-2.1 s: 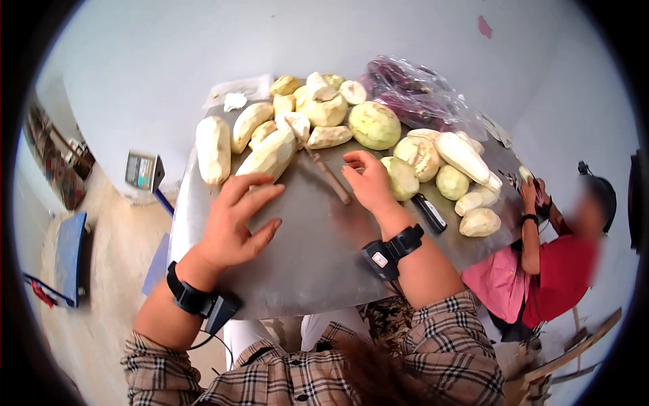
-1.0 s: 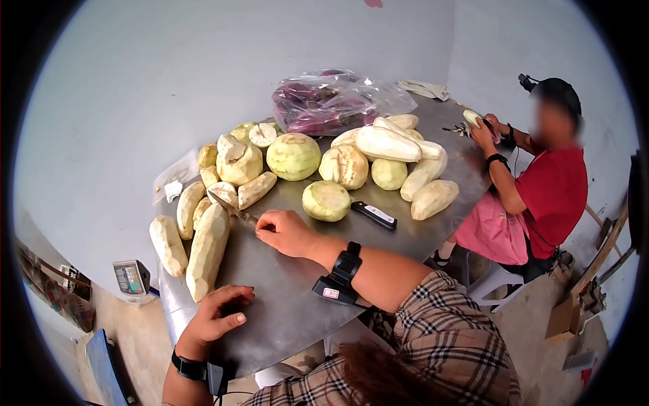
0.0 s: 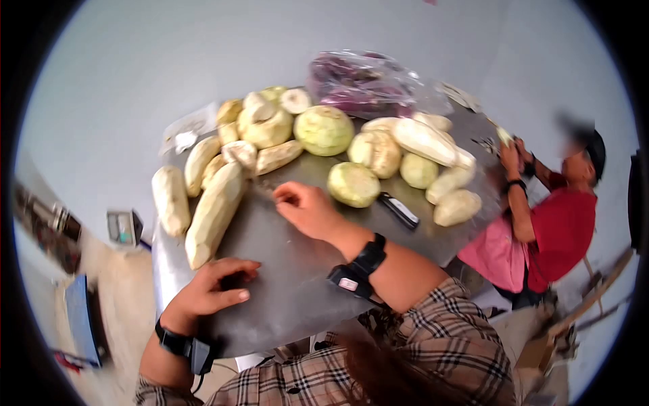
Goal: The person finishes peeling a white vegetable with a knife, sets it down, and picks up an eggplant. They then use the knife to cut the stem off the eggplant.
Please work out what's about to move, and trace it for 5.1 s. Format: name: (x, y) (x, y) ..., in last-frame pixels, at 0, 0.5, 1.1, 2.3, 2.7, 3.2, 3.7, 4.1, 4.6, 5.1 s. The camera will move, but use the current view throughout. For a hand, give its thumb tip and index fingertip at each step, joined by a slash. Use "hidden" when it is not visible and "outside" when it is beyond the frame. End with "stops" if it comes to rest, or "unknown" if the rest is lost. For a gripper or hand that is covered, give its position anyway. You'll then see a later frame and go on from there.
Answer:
left hand: (249, 299)/(256, 268) (250, 295)/(255, 264) (248, 291)/(250, 262) (242, 279)/(245, 254) (246, 272)/(247, 248) (248, 278)/(252, 250) stops
right hand: (279, 204)/(277, 195) (286, 207)/(282, 194) (288, 207)/(284, 192) (395, 102)/(389, 87) (422, 84)/(427, 73) (397, 103)/(392, 100) (393, 86)/(387, 87) (406, 108)/(399, 108) (353, 50)/(354, 34) (364, 93)/(366, 93)

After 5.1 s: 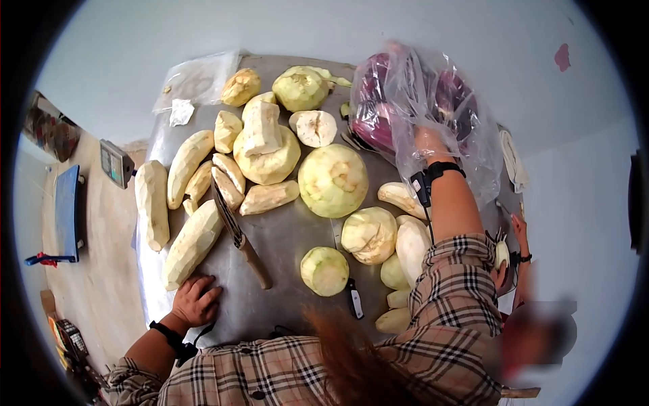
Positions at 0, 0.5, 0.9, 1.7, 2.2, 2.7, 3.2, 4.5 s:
clear plastic bag of eggplants: (418, 107) (417, 107) (416, 107) (419, 111) (416, 113) (411, 107) (411, 119) (415, 127)
left hand: (212, 305)/(219, 290) (211, 305)/(218, 290) (211, 305)/(217, 290) (211, 304)/(217, 289) (210, 304)/(217, 290) (211, 304)/(215, 289) (210, 305)/(213, 292) (202, 340)/(198, 337)
right hand: (418, 127)/(420, 125) (407, 129)/(414, 124) (409, 150)/(413, 137) (422, 164)/(425, 150) (414, 170)/(422, 147) (417, 162)/(431, 142) (444, 161)/(460, 149) (259, 352)/(241, 352)

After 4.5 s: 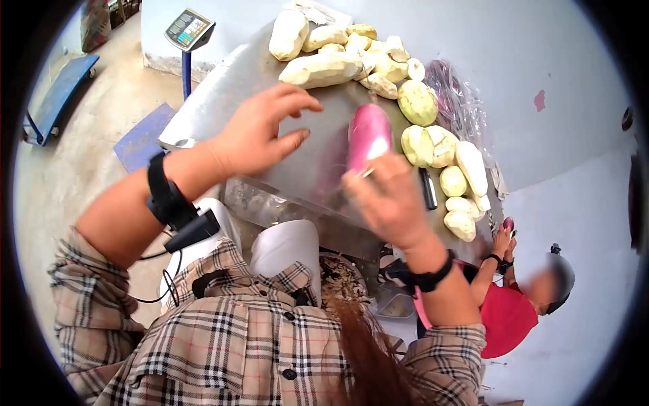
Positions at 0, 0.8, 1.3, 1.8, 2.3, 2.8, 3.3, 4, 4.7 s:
wooden-handled knife: (371, 94) (371, 94) (371, 94) (371, 94) (371, 94) (371, 94) (379, 105) (395, 107) (426, 99)
long purple eggplant: (369, 144) (398, 163) (394, 163) (382, 154) (376, 154) (376, 154) (376, 154) (376, 154) (345, 144)
left hand: (303, 133)/(320, 110) (357, 211)/(391, 178) (349, 219)/(389, 165) (339, 200)/(349, 160) (336, 186)/(352, 160) (381, 73)/(391, 51) (361, 112)/(379, 92) (375, 103)/(391, 88) (339, 230)/(376, 206)
right hand: (376, 188)/(363, 170) (404, 205)/(416, 186) (401, 192)/(409, 166) (389, 165)/(391, 135) (391, 182)/(398, 151) (414, 155)/(417, 138) (395, 136)/(397, 123) (415, 135)/(420, 120) (441, 115)/(434, 108)

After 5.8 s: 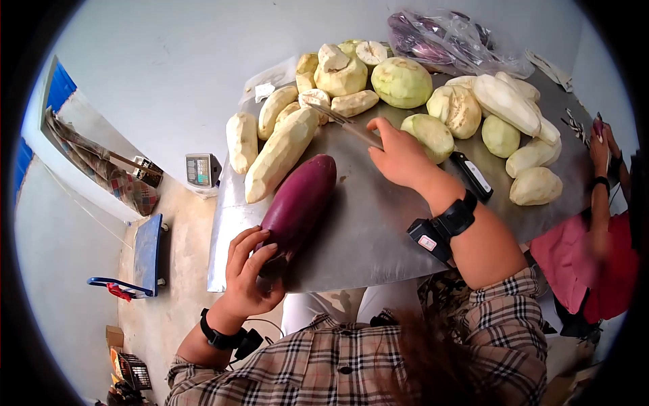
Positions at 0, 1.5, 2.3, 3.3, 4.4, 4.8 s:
wooden-handled knife: (351, 126) (352, 137) (349, 140) (384, 142) (408, 173) (408, 173)
left hand: (273, 276)/(274, 247) (261, 264)/(248, 222) (260, 250)/(244, 213) (269, 240)/(252, 206) stops
right hand: (372, 149)/(374, 132) (369, 149)/(367, 137) (376, 159)/(384, 156) (412, 163)/(418, 151) (343, 263)/(327, 246) (311, 280)/(293, 257)

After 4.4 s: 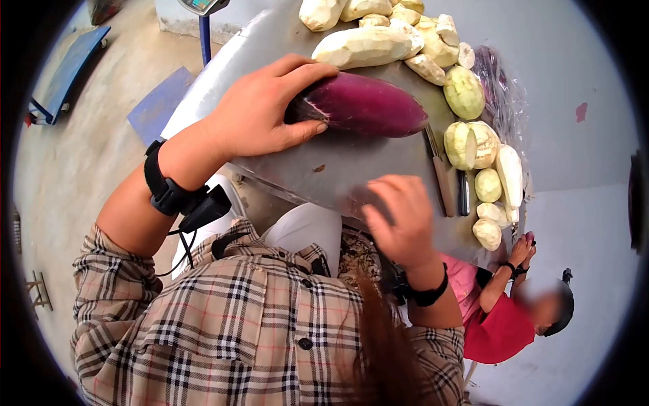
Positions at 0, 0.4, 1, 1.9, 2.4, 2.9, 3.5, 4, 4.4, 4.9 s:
long purple eggplant: (359, 104) (358, 103) (356, 105) (370, 114) (369, 114) (370, 109) (375, 115) (371, 116) (370, 116) (371, 122)
left hand: (315, 124)/(334, 72) (314, 122)/(333, 69) (313, 123)/(332, 70) (319, 124)/(335, 74) (318, 125)/(334, 74) (319, 126)/(338, 72) (314, 136)/(342, 84) (310, 140)/(340, 86) (310, 138)/(341, 84) (306, 134)/(339, 86)
right hand: (373, 205)/(379, 180) (318, 203)/(324, 164) (324, 207)/(327, 200) (404, 284)/(406, 284) (407, 277)/(408, 281) (440, 239)/(440, 238) (436, 165)/(446, 142) (417, 140)/(423, 129) (424, 152)/(430, 149) (424, 282)/(425, 278)

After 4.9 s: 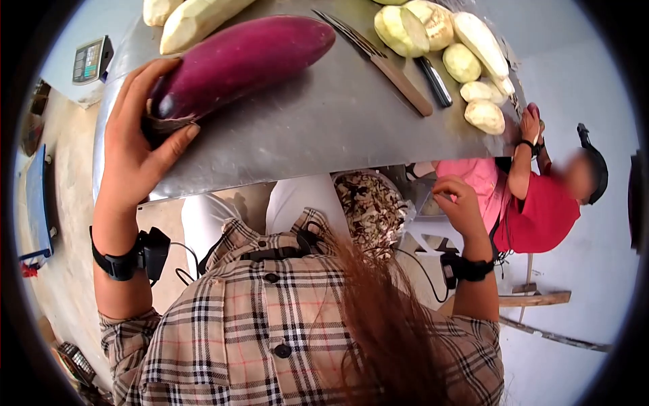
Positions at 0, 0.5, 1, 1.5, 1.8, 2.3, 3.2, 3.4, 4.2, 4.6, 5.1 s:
wooden-handled knife: (376, 58) (376, 58) (376, 58) (376, 58) (376, 58) (376, 58) (376, 58) (376, 58) (385, 56) (410, 52) (296, 103)
long purple eggplant: (241, 63) (242, 62) (242, 63) (239, 64) (241, 63) (237, 62) (231, 61) (226, 59) (204, 63) (215, 60) (216, 60)
right hand: (435, 198)/(435, 193) (433, 196)/(433, 193) (446, 177)/(430, 181) (423, 194)/(425, 189) (426, 201)/(429, 189) (430, 188)/(422, 181) (417, 199)/(423, 199) (413, 173)/(419, 171) (403, 76)/(404, 64) (406, 93)/(407, 82) (315, 150)/(312, 113)

